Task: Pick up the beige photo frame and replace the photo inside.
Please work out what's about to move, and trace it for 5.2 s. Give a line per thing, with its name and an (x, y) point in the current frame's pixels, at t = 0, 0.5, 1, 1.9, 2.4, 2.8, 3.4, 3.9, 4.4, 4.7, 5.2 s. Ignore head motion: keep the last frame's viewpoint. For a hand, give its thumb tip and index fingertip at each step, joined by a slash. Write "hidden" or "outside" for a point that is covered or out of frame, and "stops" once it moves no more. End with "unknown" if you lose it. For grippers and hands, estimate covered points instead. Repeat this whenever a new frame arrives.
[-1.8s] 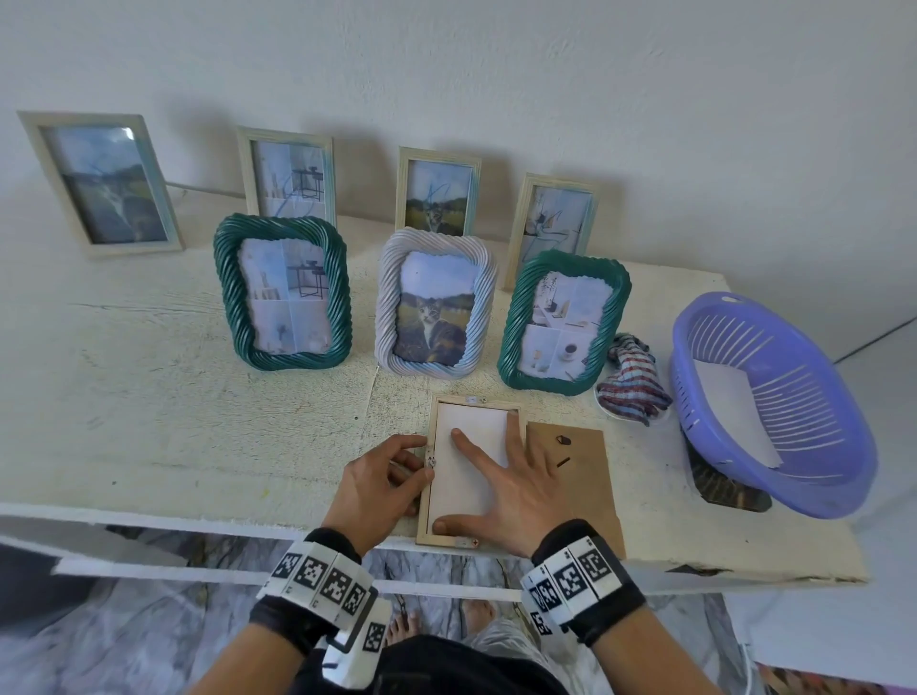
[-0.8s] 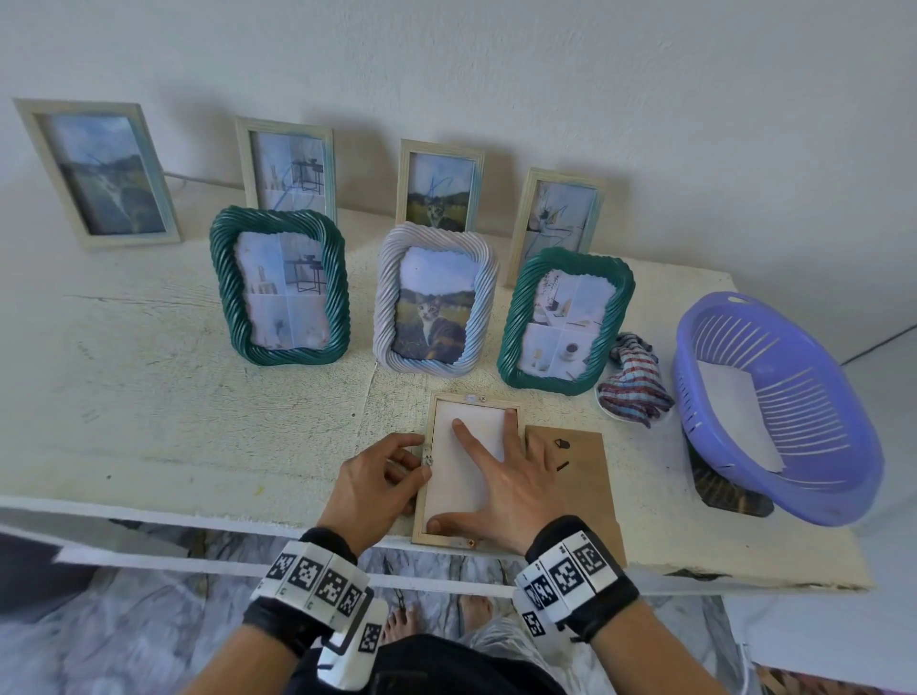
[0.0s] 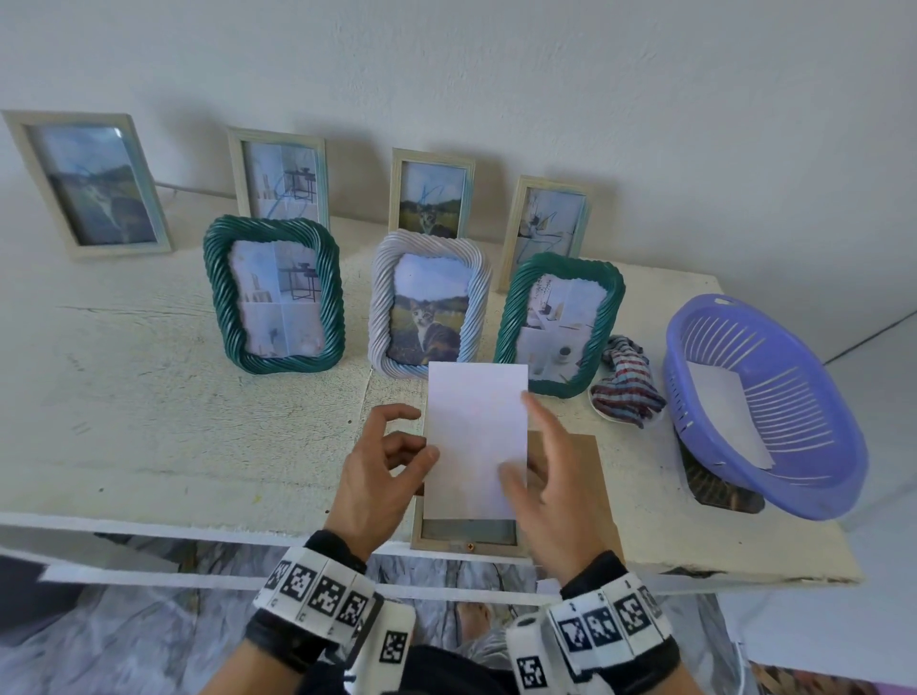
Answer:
cat photo print: (476, 440) (478, 453) (629, 519) (758, 487) (732, 493) (722, 491) stops
interior collage photo print: (729, 414) (729, 414) (729, 414) (729, 414) (729, 414) (729, 414) (712, 420) (777, 379) (634, 405) (509, 453) (476, 476)
purple plastic basket: (765, 407) (765, 407) (765, 407) (790, 396) (769, 409) (778, 411) (767, 410) stops
left hand: (431, 449)/(420, 419) (464, 434)/(486, 446) (571, 449)/(569, 419) (737, 437)/(730, 412) (717, 461)/(711, 435) (757, 483)/(724, 436) (759, 479)/(728, 437) (735, 423)/(718, 396) (601, 387)/(592, 379) (466, 431)/(468, 422) (420, 475)/(422, 445)
right hand: (498, 465)/(526, 394) (519, 472)/(519, 430) (681, 559)/(667, 539) (789, 518)/(782, 513) (787, 495)/(771, 488) outside (711, 422)/(706, 391) (818, 332)/(780, 317) (678, 364)/(680, 324) (553, 462)/(546, 444) (515, 473)/(512, 459)

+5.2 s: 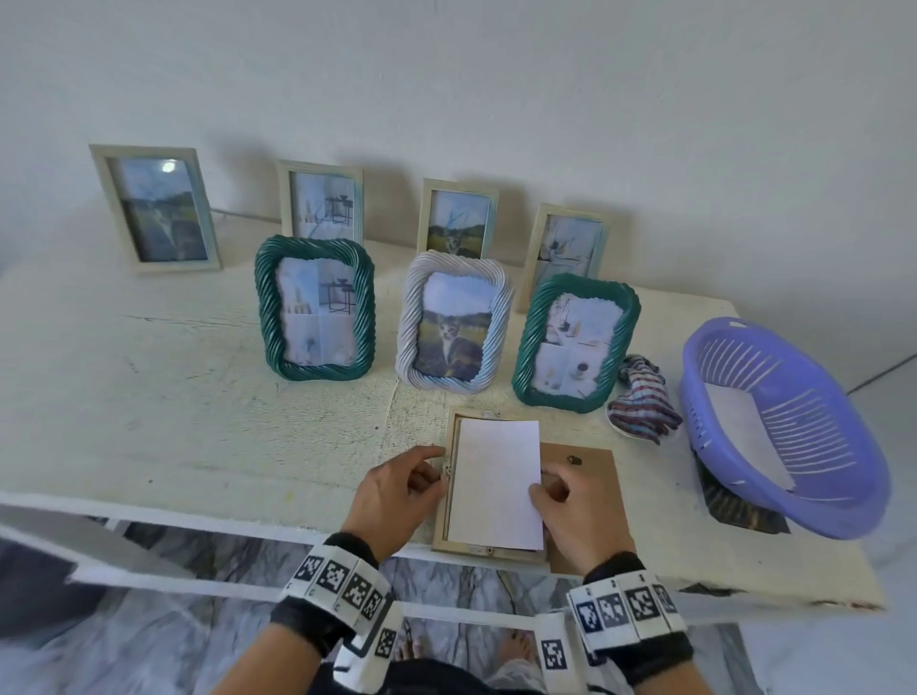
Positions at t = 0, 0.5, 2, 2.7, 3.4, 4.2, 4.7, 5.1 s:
brown backing board: (586, 504) (586, 504) (486, 483) stops
left hand: (443, 480)/(445, 452) (442, 485)/(445, 453) (444, 485)/(445, 454) (444, 484)/(449, 457) (457, 469)/(459, 468) (457, 469)/(458, 469) (459, 469)/(456, 464) (459, 472)/(446, 440)
right hand: (534, 481)/(531, 468) (518, 482)/(519, 459) (474, 474)/(502, 461) (531, 491)/(534, 483) (522, 479)/(534, 471) (513, 436)/(482, 418) (486, 508)/(497, 423) (471, 552)/(508, 446)

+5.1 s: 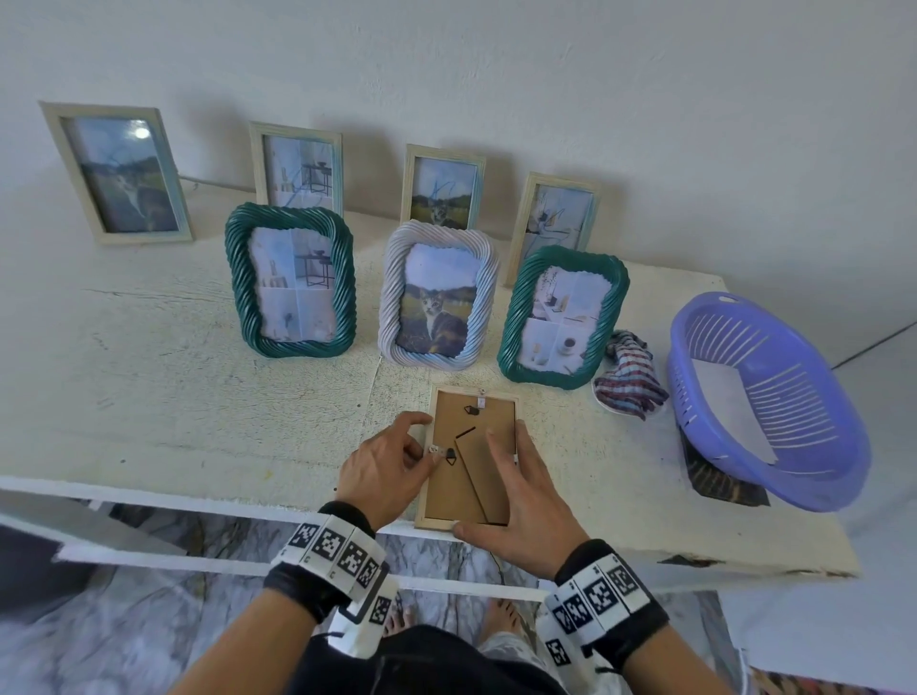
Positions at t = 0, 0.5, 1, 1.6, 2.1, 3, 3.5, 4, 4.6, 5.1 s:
beige photo frame: (471, 461) (471, 461) (475, 463) (587, 459) (544, 441) (499, 424) (497, 430) (491, 432) stops
interior collage photo print: hidden hidden hidden (586, 459) (543, 439) (499, 424) (497, 429) (492, 430) stops
striped cloth: (629, 375) (629, 375) (629, 375) (629, 375) (629, 375) (620, 412) (492, 436) (504, 430) (480, 441) (482, 461)
left hand: (442, 448)/(429, 417) (442, 447)/(428, 411) (440, 447)/(428, 413) (523, 425)/(532, 412) (495, 399)/(497, 372) (452, 383)/(459, 348) (458, 378)/(461, 343) (453, 381)/(453, 342) (449, 377)/(448, 340) (443, 382)/(441, 346)
right hand: (454, 528)/(493, 423) (458, 507)/(489, 428) (491, 465)/(507, 414) (624, 434)/(610, 420) (611, 434)/(597, 418) (632, 399)/(630, 383) (497, 453)/(481, 428) (524, 463)/(495, 429) (511, 462)/(474, 438) (515, 493)/(481, 462)

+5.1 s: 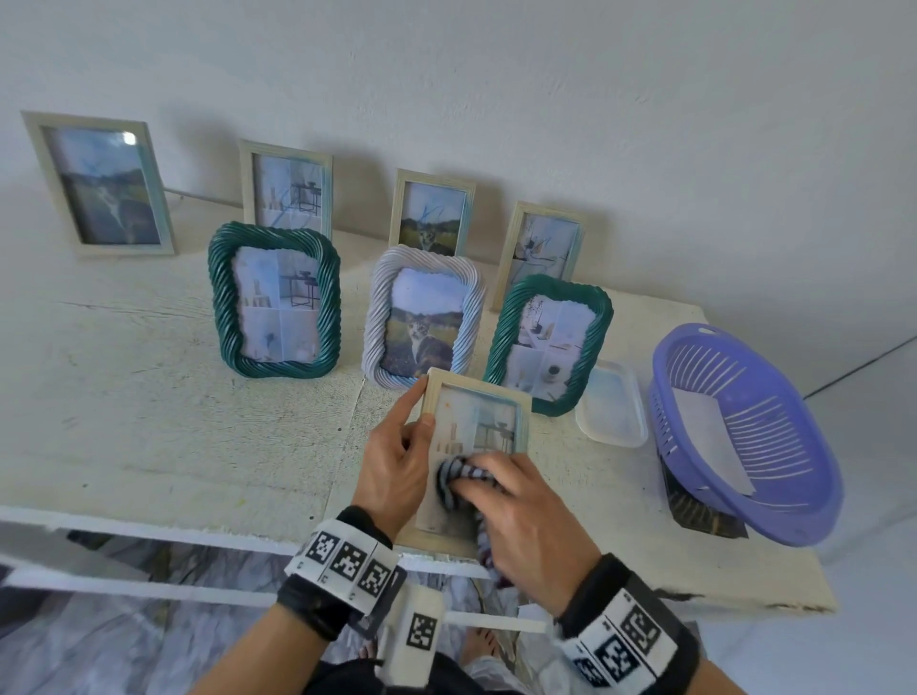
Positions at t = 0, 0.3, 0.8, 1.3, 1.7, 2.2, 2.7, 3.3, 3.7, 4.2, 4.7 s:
beige photo frame: (468, 464) (469, 463) (462, 466) (467, 469) (477, 476) (469, 471) (460, 457) (450, 461) (450, 454) (460, 453) (454, 469)
interior collage photo print: (470, 461) (470, 462) (462, 466) (468, 469) (477, 474) (469, 469) (461, 456) (452, 458) (451, 453) (462, 452) (455, 468)
striped cloth: (464, 492) (482, 440) (470, 451) (485, 462) (497, 447) (485, 435) (456, 446) (432, 471) (431, 463) (469, 497) (489, 422)
left hand: (426, 410)/(426, 373) (427, 409)/(430, 372) (419, 410)/(419, 371) (421, 413)/(420, 375) (432, 417)/(432, 380) (424, 412)/(423, 375) (415, 401)/(410, 368) (402, 406)/(402, 369) (404, 399)/(404, 362) (414, 398)/(415, 363) (409, 412)/(407, 376)
right hand: (496, 525)/(463, 493) (502, 483)/(474, 436) (497, 481)/(462, 444) (512, 515)/(480, 472) (525, 490)/(491, 450) (501, 465)/(469, 436) (474, 480)/(439, 455) (464, 483)/(424, 477) (465, 486)/(423, 468) (492, 516)/(479, 525) (511, 436)/(477, 405)

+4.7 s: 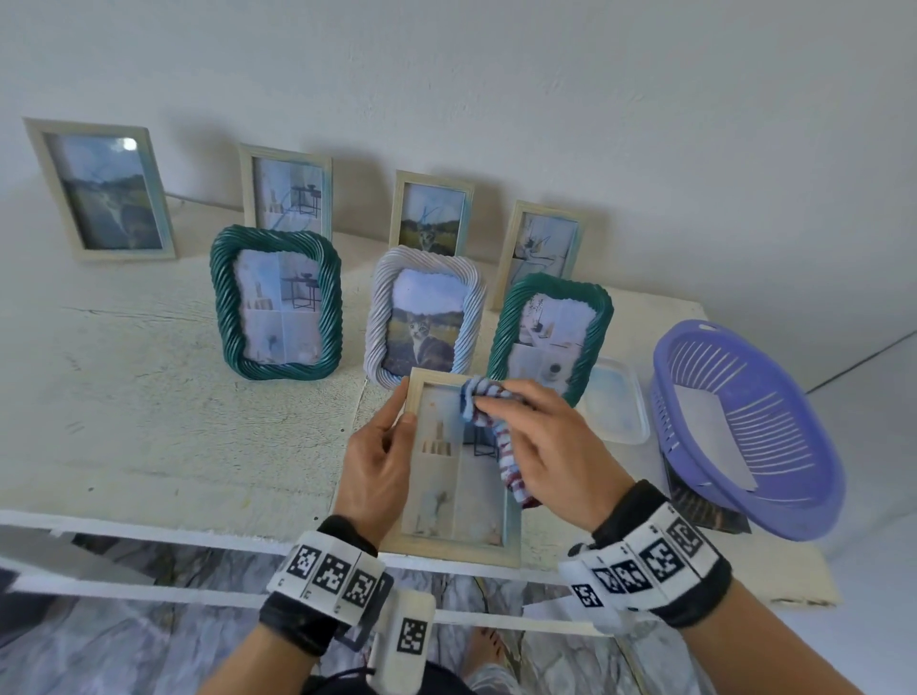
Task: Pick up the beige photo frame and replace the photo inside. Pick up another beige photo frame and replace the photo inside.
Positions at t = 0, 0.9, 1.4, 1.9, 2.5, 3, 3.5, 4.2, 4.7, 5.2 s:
beige photo frame: (457, 467) (447, 448) (476, 441) (480, 442) (497, 440) (545, 472) (756, 243) (693, 263) (671, 279) (656, 288)
interior collage photo print: (458, 466) (448, 448) (476, 442) (481, 442) (487, 441) (541, 473) (732, 256) (677, 271) (658, 286) (655, 288)
striped cloth: (491, 420) (603, 388) (617, 396) stops
left hand: (412, 411)/(409, 375) (402, 400)/(401, 361) (428, 393)/(427, 379) (494, 412)/(508, 426) (504, 423)/(482, 383) (465, 365)/(521, 415) (715, 139)/(700, 221) (672, 208)/(652, 227) (656, 228)/(627, 251) (598, 172)/(583, 173)
right hand: (513, 433)/(479, 403) (600, 405)/(594, 361) (539, 425)/(507, 424) (479, 459)/(492, 408) (540, 436)/(513, 443) (592, 432)/(553, 457) (793, 251)/(771, 245) (711, 251)/(711, 262) (696, 266)/(693, 276) (683, 183)/(667, 177)

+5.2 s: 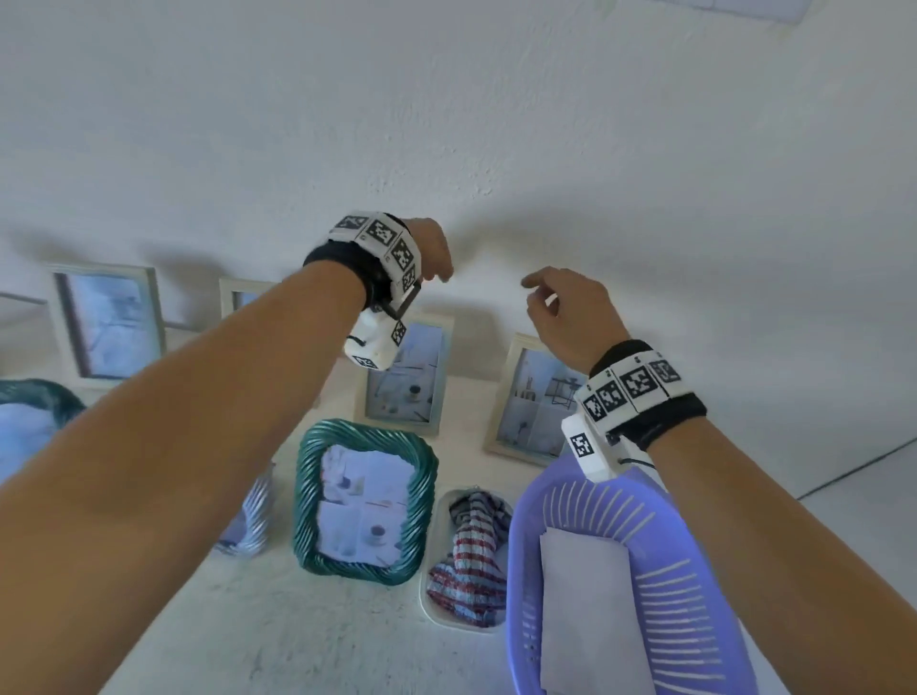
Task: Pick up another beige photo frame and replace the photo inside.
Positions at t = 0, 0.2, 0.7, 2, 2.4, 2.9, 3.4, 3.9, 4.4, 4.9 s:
beige photo frame: (407, 373) (407, 373) (413, 331) outside outside outside stops
left hand: (445, 276)/(437, 274) (361, 325)/(367, 311) (378, 252)/(382, 254) outside/(130, 594) outside/(74, 628) outside/(119, 676) outside/(122, 677) (131, 678)/(121, 677) outside/(121, 672) outside/(121, 674)
right hand: (536, 293)/(523, 282) (456, 323)/(458, 298) (473, 286)/(470, 295) (182, 690)/(153, 672) (201, 688)/(195, 685) outside outside outside (235, 657)/(246, 612) (204, 617)/(247, 612)

